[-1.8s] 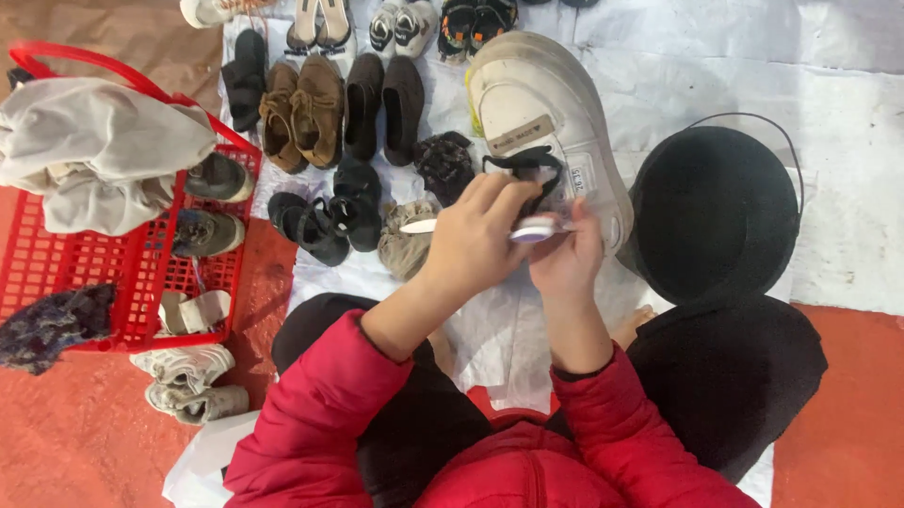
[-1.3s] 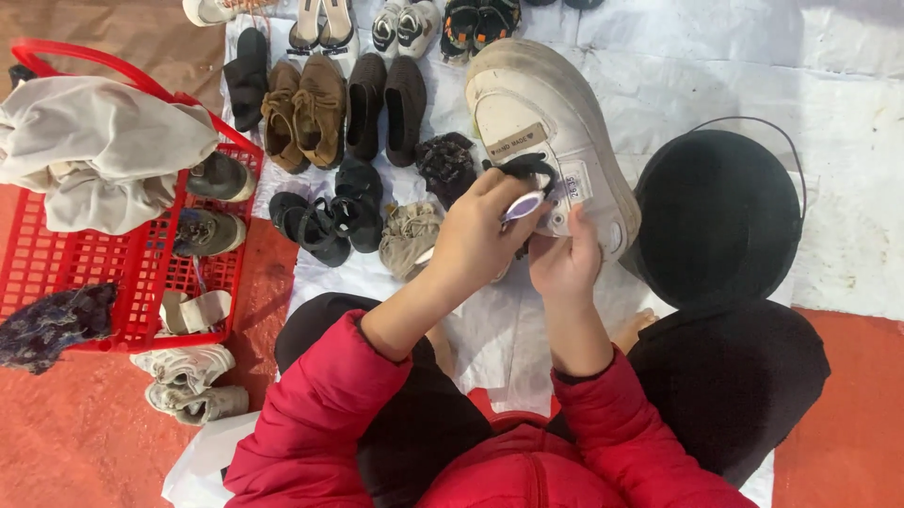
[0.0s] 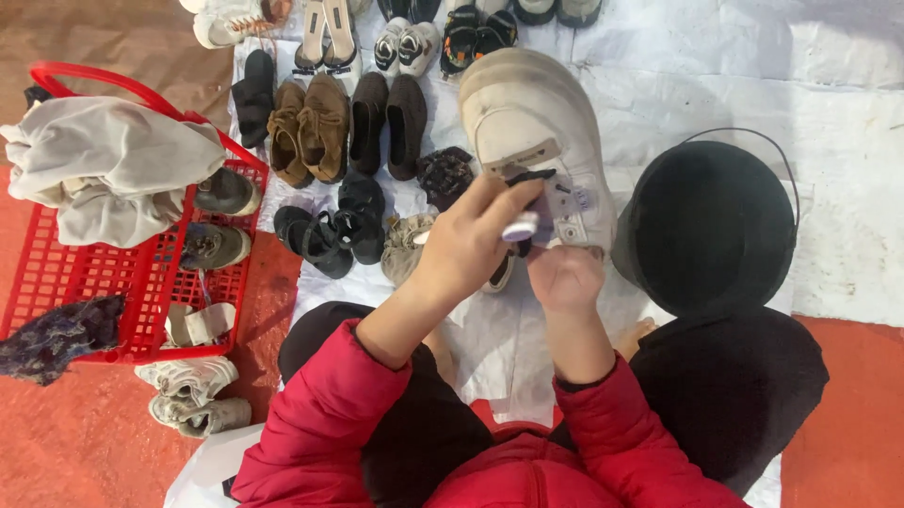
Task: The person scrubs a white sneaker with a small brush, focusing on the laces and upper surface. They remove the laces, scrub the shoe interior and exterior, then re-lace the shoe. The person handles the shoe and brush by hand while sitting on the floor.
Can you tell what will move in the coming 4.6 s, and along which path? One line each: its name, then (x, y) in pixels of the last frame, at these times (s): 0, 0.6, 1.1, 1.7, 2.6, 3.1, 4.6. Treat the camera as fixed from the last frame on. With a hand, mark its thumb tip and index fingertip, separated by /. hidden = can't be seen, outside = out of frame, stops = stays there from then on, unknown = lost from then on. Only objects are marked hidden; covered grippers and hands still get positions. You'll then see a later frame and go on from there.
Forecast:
white sneaker: (534, 148) (522, 161) (535, 140) (472, 158) (556, 146) (560, 189) (565, 248)
white sneaker: (499, 274) (499, 274) (499, 274) (499, 274) (499, 274) (499, 274) (495, 233)
small white and purple brush: (487, 230) (475, 231) (503, 296) (425, 175) (164, 223) (298, 180) (375, 154)
black shoelace: (527, 190) (516, 203) (532, 223) (496, 180) (124, 179) (371, 203) (416, 204)
left hand: (521, 210)/(540, 187) (513, 216)/(545, 177) (523, 301)/(585, 276) (432, 170)/(430, 149) (136, 190)/(114, 172) (311, 142)/(308, 142) (371, 166)/(393, 151)
right hand: (559, 231)/(545, 205) (542, 215)/(537, 204) (590, 210)/(554, 169) (584, 190)/(548, 164) (663, 179)/(647, 136) (604, 197)/(579, 183) (496, 273)/(520, 279)

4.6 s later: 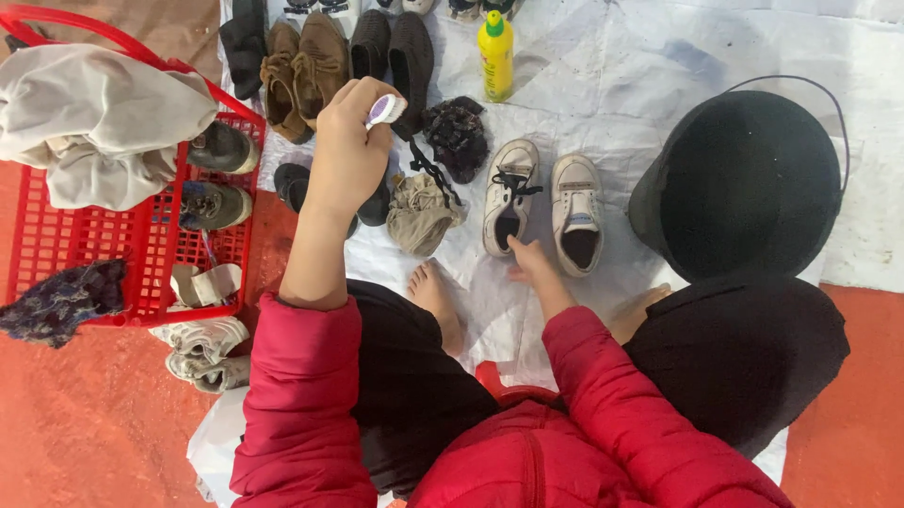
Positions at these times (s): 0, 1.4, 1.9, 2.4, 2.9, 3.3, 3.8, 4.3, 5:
white sneaker: (510, 196) (543, 115) (464, 104) (486, 99) (488, 97) (525, 110) (631, 144) (868, 199) (898, 197)
small white and purple brush: (379, 113) (383, 118) (385, 69) (412, 104) (416, 114) (436, 122) (459, 132) (573, 124) (613, 110)
black shoelace: (425, 164) (417, 165) (501, 211) stops
black shoelace: (514, 185) (547, 110) (486, 135) (533, 142) (539, 153) (558, 174) (657, 204) (829, 248) (865, 254)
left hand: (374, 127)/(398, 109) (391, 128)/(406, 115) (427, 61)/(405, 22) (469, 91)/(422, 60) (471, 96)/(423, 73) (483, 112)/(437, 68) (508, 114)/(470, 71) (639, 118)/(587, 70) (699, 99)/(632, 64)
right hand: (508, 236)/(533, 242) (531, 202)/(552, 180) (530, 194)/(538, 149) (564, 173)/(583, 168) (547, 182)/(547, 174) (537, 185)/(549, 138) (617, 181)/(624, 147) (735, 198)/(711, 171) (776, 201)/(728, 174)

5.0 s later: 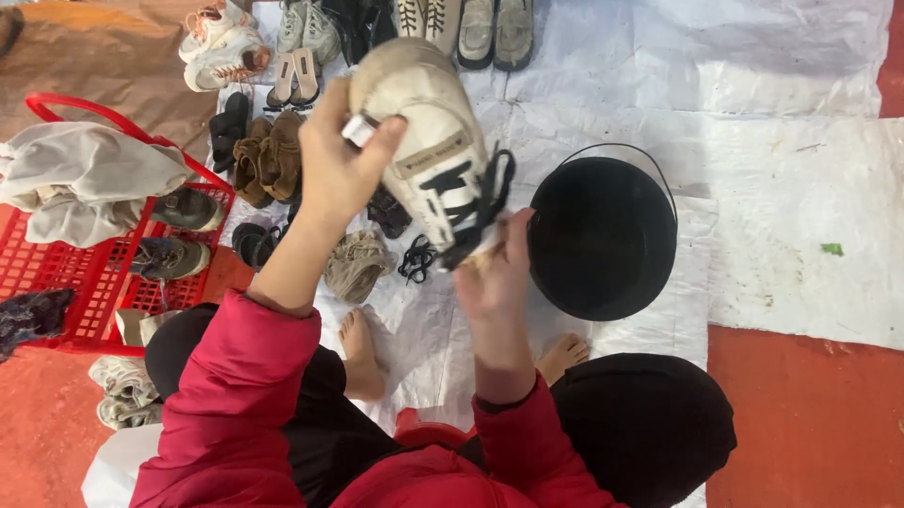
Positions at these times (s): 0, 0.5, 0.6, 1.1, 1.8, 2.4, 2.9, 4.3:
white sneaker: (428, 145) (389, 154) (390, 150) (422, 149) (413, 138) (432, 139) (460, 139) (410, 155)
small white and purple brush: (359, 131) (328, 136) (327, 133) (309, 158) (362, 218) (297, 168) (169, 137) (345, 217)
black shoelace: (473, 200) (422, 200) (417, 192) (441, 196) (429, 179) (400, 172) (432, 190) (380, 188)
left hand: (397, 119)/(382, 108) (356, 128)/(350, 133) (354, 127)/(340, 93) (335, 146)/(341, 135) (386, 222)/(397, 202) (318, 159)/(307, 163) (197, 128)/(180, 135) (355, 230)/(396, 208)
right hand: (526, 208)/(474, 184) (433, 216)/(414, 169) (435, 209)/(403, 176) (467, 219)/(443, 199) (458, 196)/(419, 161) (462, 188)/(445, 159) (481, 185)/(473, 162) (413, 201)/(421, 175)

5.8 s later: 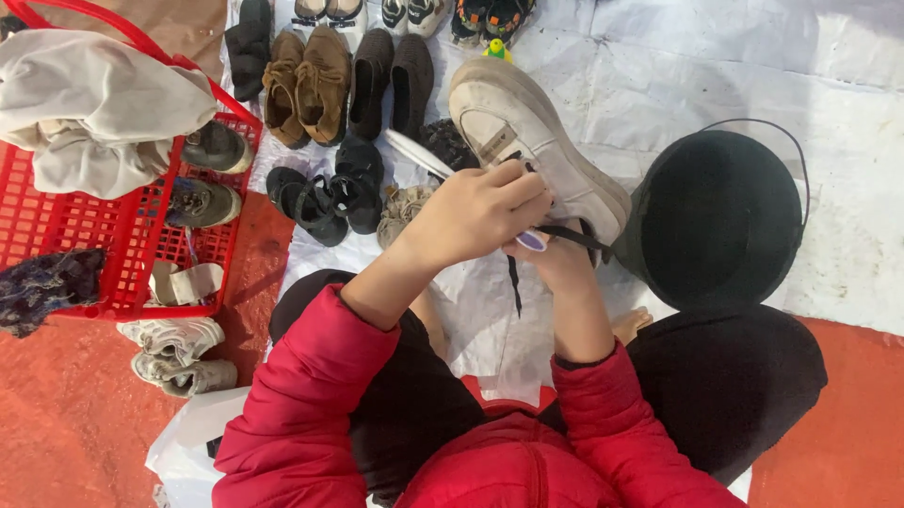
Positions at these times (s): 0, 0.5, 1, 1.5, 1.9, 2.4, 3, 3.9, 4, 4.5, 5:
white sneaker: (537, 152) (529, 151) (529, 157) (527, 153) (527, 151) (526, 133) (564, 119) (589, 121) (589, 121) (594, 116) (579, 115)
small white and purple brush: (463, 188) (467, 183) (450, 169) (450, 166) (457, 169) (407, 115) (485, 210) (510, 195) (510, 194) (506, 190) (483, 195)
black shoelace: (544, 226) (563, 220) (549, 226) (524, 199) (525, 183) (525, 152) (564, 160) (566, 175) (566, 174) stops
left hand: (544, 200)/(532, 205) (529, 191)/(546, 183) (502, 182)/(520, 160) (506, 165)/(514, 158) (515, 167)/(546, 180) (417, 100)/(380, 34) (539, 212)/(537, 194) (536, 202)/(526, 195) (535, 203)/(525, 198) (531, 204)/(527, 198) (520, 191)/(522, 192)
right hand: (509, 241)/(517, 219) (499, 241)/(507, 214) (491, 233)/(503, 199) (507, 233)/(522, 229) (505, 225)/(511, 203) (584, 172)/(553, 145) (646, 200)/(581, 147) (630, 216)/(587, 151) (620, 215)/(587, 155) (619, 211)/(588, 150) (619, 203)/(588, 141)

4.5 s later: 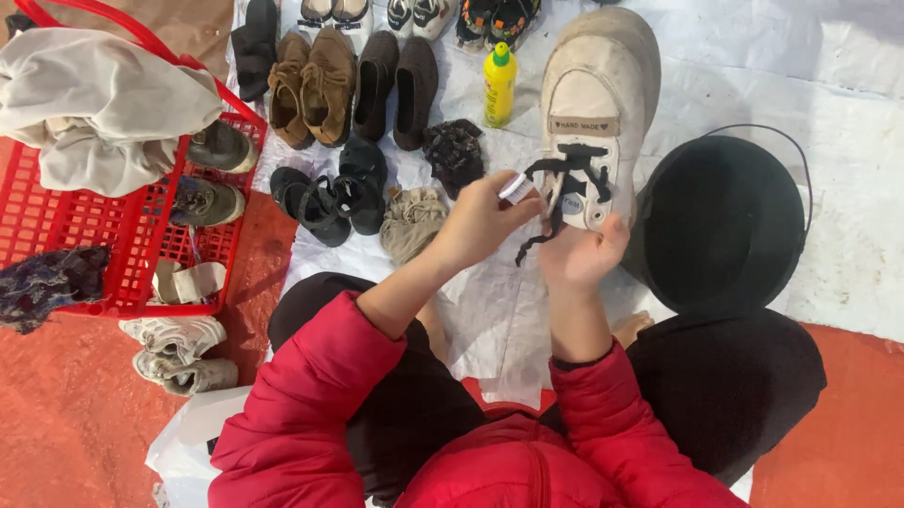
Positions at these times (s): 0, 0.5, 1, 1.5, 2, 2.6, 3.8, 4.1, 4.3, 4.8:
white sneaker: (597, 121) (582, 120) (594, 117) (605, 115) (590, 114) (537, 123) (534, 129) (518, 136) (539, 131) (545, 124)
small white and purple brush: (508, 193) (486, 198) (497, 204) (476, 197) (412, 184) (463, 181) (484, 208) (494, 224) (501, 226) (468, 213)
black shoelace: (569, 174) (562, 175) (570, 171) (580, 173) (566, 164) (534, 169) (547, 180) (536, 180) (552, 198) (549, 183)
left hand: (534, 207)/(529, 201) (523, 195)/(525, 195) (538, 184)/(535, 184) (518, 168)/(519, 209) (452, 165)/(484, 168) (526, 183)/(539, 149) (542, 221)/(538, 211) (527, 224)/(543, 204) (522, 233)/(538, 234) (507, 224)/(522, 230)
right hand: (621, 216)/(591, 155) (622, 208)/(591, 145) (634, 209)/(609, 148) (662, 204)/(625, 145) (657, 185)/(614, 136) (615, 182)/(562, 141) (641, 197)/(559, 171) (651, 185)/(545, 167) (644, 192)/(565, 157) (644, 180)/(572, 130)

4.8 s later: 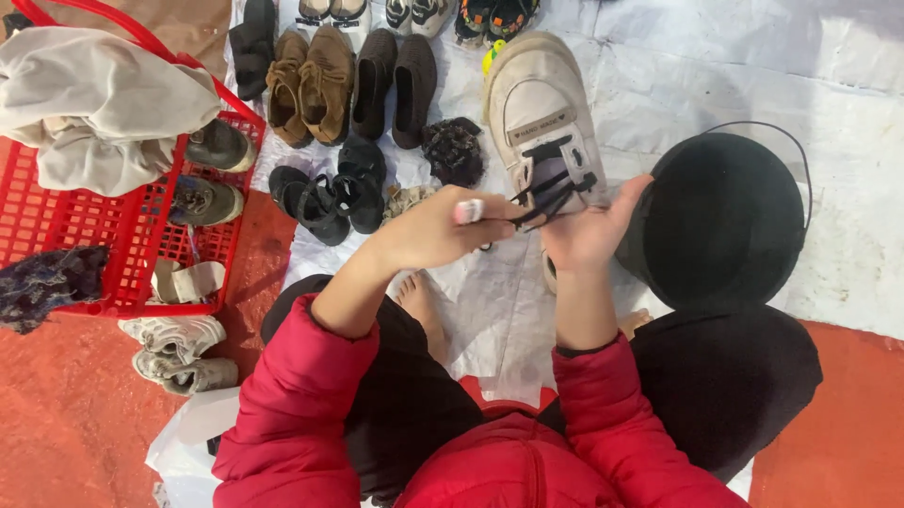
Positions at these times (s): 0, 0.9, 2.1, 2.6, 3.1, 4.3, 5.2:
white sneaker: (544, 124) (541, 125) (536, 130) (554, 127) (600, 118) (570, 119) (548, 127)
small white and purple brush: (468, 213) (406, 166) (481, 234) (509, 230) (524, 255) (501, 219) (471, 190)
black shoelace: (548, 183) (534, 165) (535, 167) (550, 169) (578, 169) (558, 185) (538, 200)
left hand: (507, 225)/(521, 231) (401, 121)/(385, 127) (522, 235)/(529, 185) (561, 259)/(547, 234) (546, 268)/(574, 273) (529, 200)/(530, 178) (530, 186)/(524, 189)
right hand: (644, 180)/(571, 130) (602, 177)/(565, 115) (575, 205)/(541, 200) (571, 195)/(553, 211) (623, 191)/(561, 210) (610, 204)/(569, 163) (621, 227)/(570, 156)

